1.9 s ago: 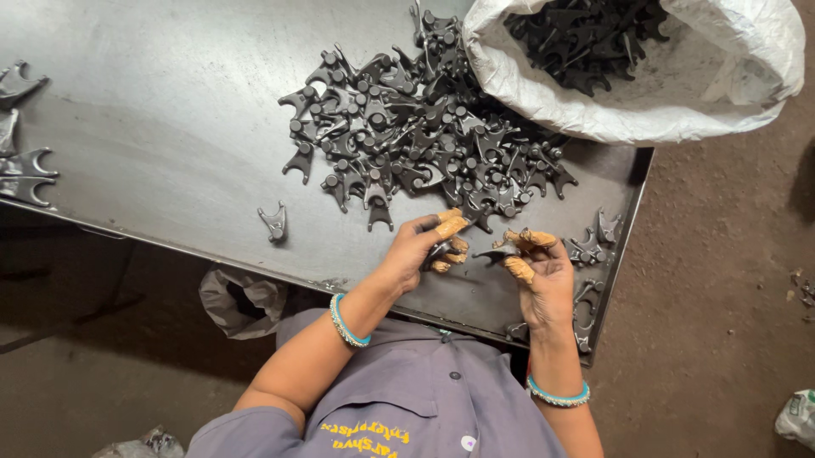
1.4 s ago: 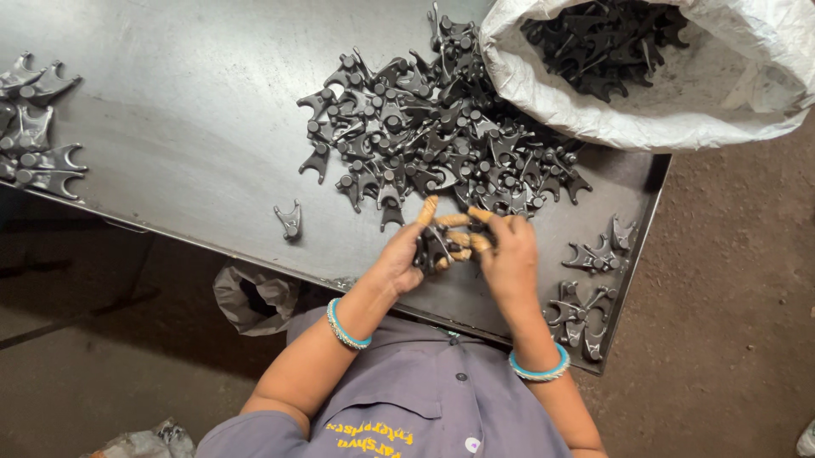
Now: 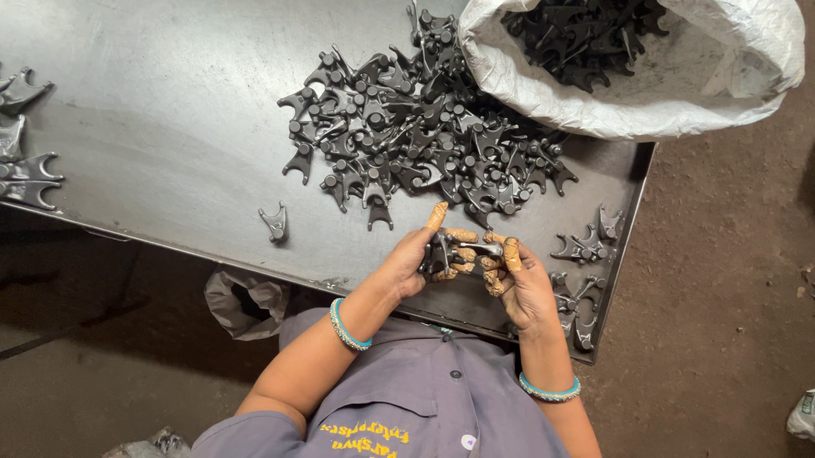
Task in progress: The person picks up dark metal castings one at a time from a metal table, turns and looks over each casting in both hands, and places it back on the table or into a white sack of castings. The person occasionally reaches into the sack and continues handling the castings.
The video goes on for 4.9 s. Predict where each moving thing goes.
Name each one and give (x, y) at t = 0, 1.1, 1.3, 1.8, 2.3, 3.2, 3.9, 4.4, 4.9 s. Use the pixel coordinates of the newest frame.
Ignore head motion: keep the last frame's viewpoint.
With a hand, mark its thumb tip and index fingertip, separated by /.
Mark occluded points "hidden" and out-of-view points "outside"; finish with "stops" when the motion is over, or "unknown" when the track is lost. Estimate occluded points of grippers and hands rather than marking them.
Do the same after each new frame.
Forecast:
bunch of dark metal castings: (438, 254) (523, 141) hidden hidden hidden hidden hidden hidden hidden
dark forked metal casting: hidden hidden (478, 215) (499, 243) (489, 242) hidden hidden hidden hidden
dark forked metal casting: hidden hidden hidden hidden hidden (489, 237) (500, 251) (491, 245) (438, 245)
left hand: (438, 216)/(467, 234) (513, 71)/(559, 100) outside (483, 227)/(490, 205) (466, 244)/(475, 231) (447, 226)/(450, 194) (472, 240)/(476, 238) (473, 239)/(480, 257) (451, 210)/(464, 216)
right hand: (512, 242)/(494, 239) (492, 231)/(510, 203) (490, 230)/(506, 212) (506, 251)/(522, 230) (513, 239)/(499, 235) (481, 256)/(495, 225) (517, 253)/(522, 227) (508, 246)/(504, 241) (488, 263)/(510, 237)

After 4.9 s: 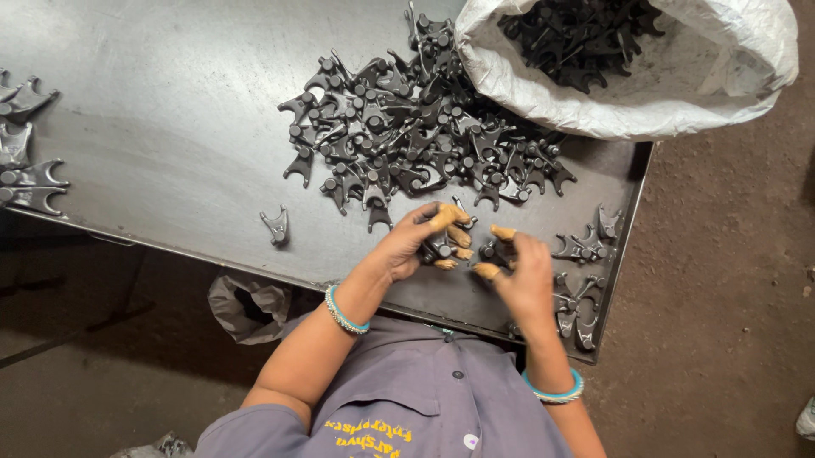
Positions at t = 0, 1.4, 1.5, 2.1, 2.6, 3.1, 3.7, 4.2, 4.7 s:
dark forked metal casting: (463, 215) (486, 224) (499, 228) (449, 246) hidden hidden hidden hidden hidden
dark forked metal casting: (488, 192) (488, 192) (488, 192) (488, 192) (485, 215) (501, 240) (481, 245) (354, 227) hidden
shiny forked metal casting: (276, 226) (276, 226) (276, 226) (276, 226) (276, 226) (276, 226) (276, 226) (276, 226) (305, 217)
left hand: (451, 211)/(464, 218) (425, 210)/(450, 215) (430, 210)/(455, 217) (448, 220)/(472, 230) (581, 21)/outside (476, 202)/(480, 182) (461, 245)/(462, 242) (363, 215)/(371, 204) (328, 238)/(273, 162)
right hand: (488, 264)/(510, 238) (499, 231)/(498, 218) (519, 227)/(505, 220) (496, 217)/(503, 194) (471, 226)/(483, 201) (494, 256)/(512, 228) (489, 249)/(493, 230) (394, 212)/(406, 179) (393, 217)/(393, 200)

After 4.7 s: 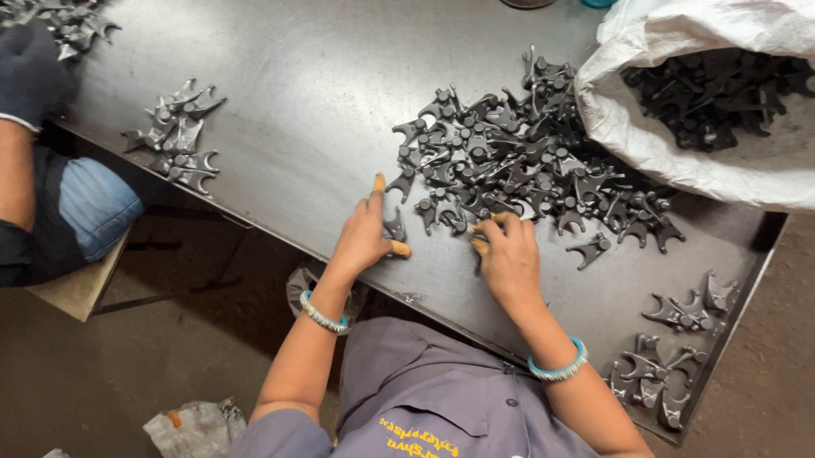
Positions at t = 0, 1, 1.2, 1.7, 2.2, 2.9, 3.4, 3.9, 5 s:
dark forked metal casting: (453, 220) (511, 245) hidden hidden hidden hidden hidden hidden hidden
dark forked metal casting: (590, 249) (590, 249) (590, 249) (590, 249) (590, 249) (590, 249) (590, 249) (590, 299) (525, 297)
dark forked metal casting: (483, 238) (566, 289) (572, 292) (604, 297) (511, 302) (510, 304) (522, 306) hidden hidden
dark forked metal casting: hidden (530, 277) (560, 288) (560, 288) (573, 286) (591, 305) (535, 294) hidden hidden
left hand: (409, 252)/(374, 175) (511, 282)/(474, 220) (518, 285)/(489, 231) (548, 291)/(521, 241) (516, 266)/(545, 289) (524, 284)/(543, 272) (533, 269)/(559, 284) (509, 260)/(520, 247) (520, 266)/(534, 276)
right hand: (475, 243)/(479, 227) (582, 301)/(593, 280) (589, 304)/(598, 284) (624, 310)/(614, 290) (572, 298)/(577, 282) (609, 314)/(613, 288) (602, 265)/(620, 249) (599, 311)/(598, 288) (566, 297)/(571, 281)

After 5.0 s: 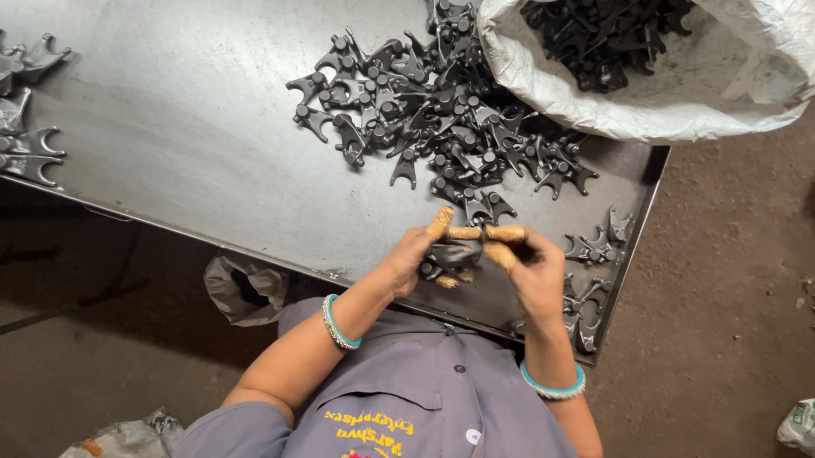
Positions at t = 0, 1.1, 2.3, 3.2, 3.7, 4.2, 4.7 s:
dark forked metal casting: (498, 207) (523, 248) (560, 118) hidden hidden hidden hidden
dark forked metal casting: hidden (489, 227) (503, 246) (530, 231) (506, 253) (463, 264) (443, 244)
dark forked metal casting: hidden hidden hidden (496, 230) (496, 230) (496, 230) (518, 225)
left hand: (445, 225)/(460, 233) (457, 247)/(464, 251) (553, 44)/(593, 80) (463, 255)/(464, 234) (481, 248)/(484, 240) (457, 226)/(471, 235) (475, 263)/(470, 229)
right hand: (490, 249)/(493, 233) (527, 262)/(546, 235) (490, 265)/(505, 237) (521, 247)/(544, 229) (529, 250)/(515, 240) (493, 270)/(491, 254) (526, 231)/(545, 211)

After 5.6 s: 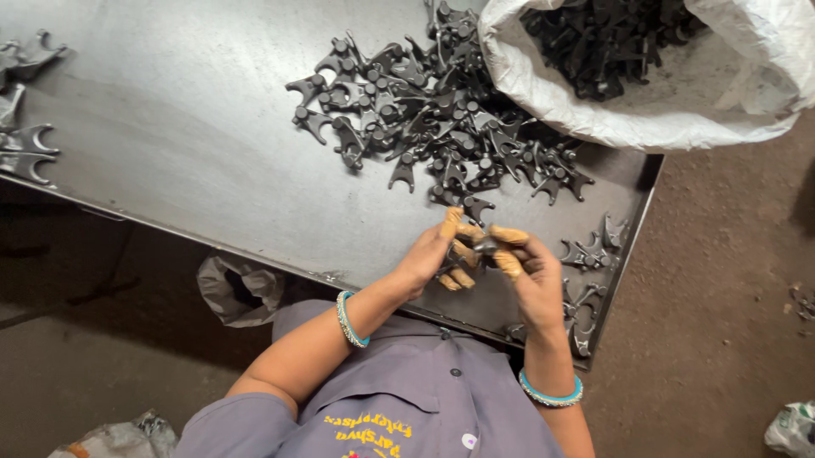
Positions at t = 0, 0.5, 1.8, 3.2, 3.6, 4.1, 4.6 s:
dark forked metal casting: (486, 246) (403, 209) hidden hidden hidden hidden hidden
dark forked metal casting: (478, 207) (476, 208) (479, 228) (452, 265) hidden hidden hidden
dark forked metal casting: hidden hidden hidden hidden (481, 248) (502, 245) (464, 265)
left hand: (455, 221)/(476, 237) (433, 211)/(424, 184) (428, 204)/(455, 232) (457, 220)/(477, 239) (411, 190)/(440, 205) (452, 233)/(462, 208) (466, 243)/(480, 245)
right hand: (498, 257)/(499, 232) (471, 218)/(484, 187) (482, 239)/(499, 220) (490, 251)/(500, 226) (481, 269)/(498, 237) (523, 248)/(515, 236) (501, 246)/(504, 231)

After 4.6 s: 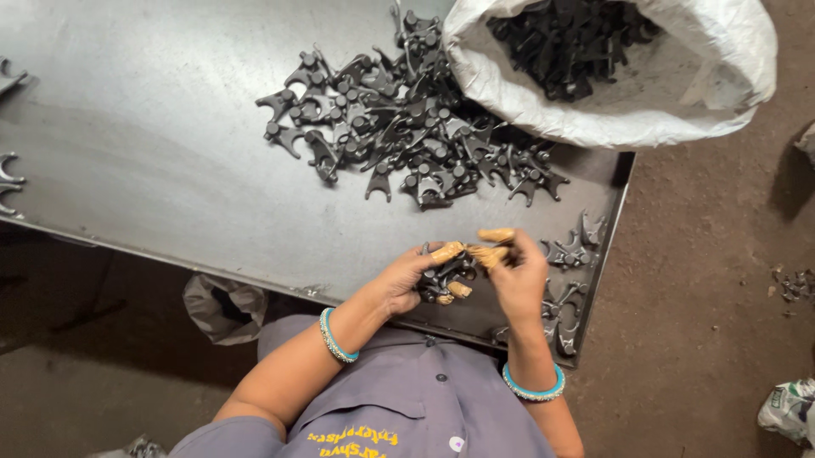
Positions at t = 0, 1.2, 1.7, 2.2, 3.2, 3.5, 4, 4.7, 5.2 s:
dark forked metal casting: hidden (486, 252) (485, 259) (472, 253) (409, 249) (414, 250) (424, 260) (423, 255) (433, 263)
dark forked metal casting: hidden (480, 212) (480, 212) (480, 212) (484, 231) (486, 244) (474, 255) (433, 265) hidden
dark forked metal casting: hidden (509, 212) (509, 212) (509, 212) (509, 212) (509, 212) (509, 212) (488, 245) (477, 261)
left hand: (449, 248)/(464, 249) (428, 233)/(430, 209) (457, 254)/(462, 248) (449, 240)/(450, 240) (411, 216)/(431, 229) (414, 220)/(435, 232) (428, 224)/(455, 239) (447, 248)/(454, 239) (462, 266)/(462, 264)
right hand: (484, 249)/(486, 234) (481, 263)/(499, 237) (506, 264)/(513, 236) (487, 249)/(482, 242) (498, 243)/(493, 221) (488, 255)/(498, 231) (491, 259)/(485, 240) (499, 252)/(518, 224) (494, 251)/(495, 238)

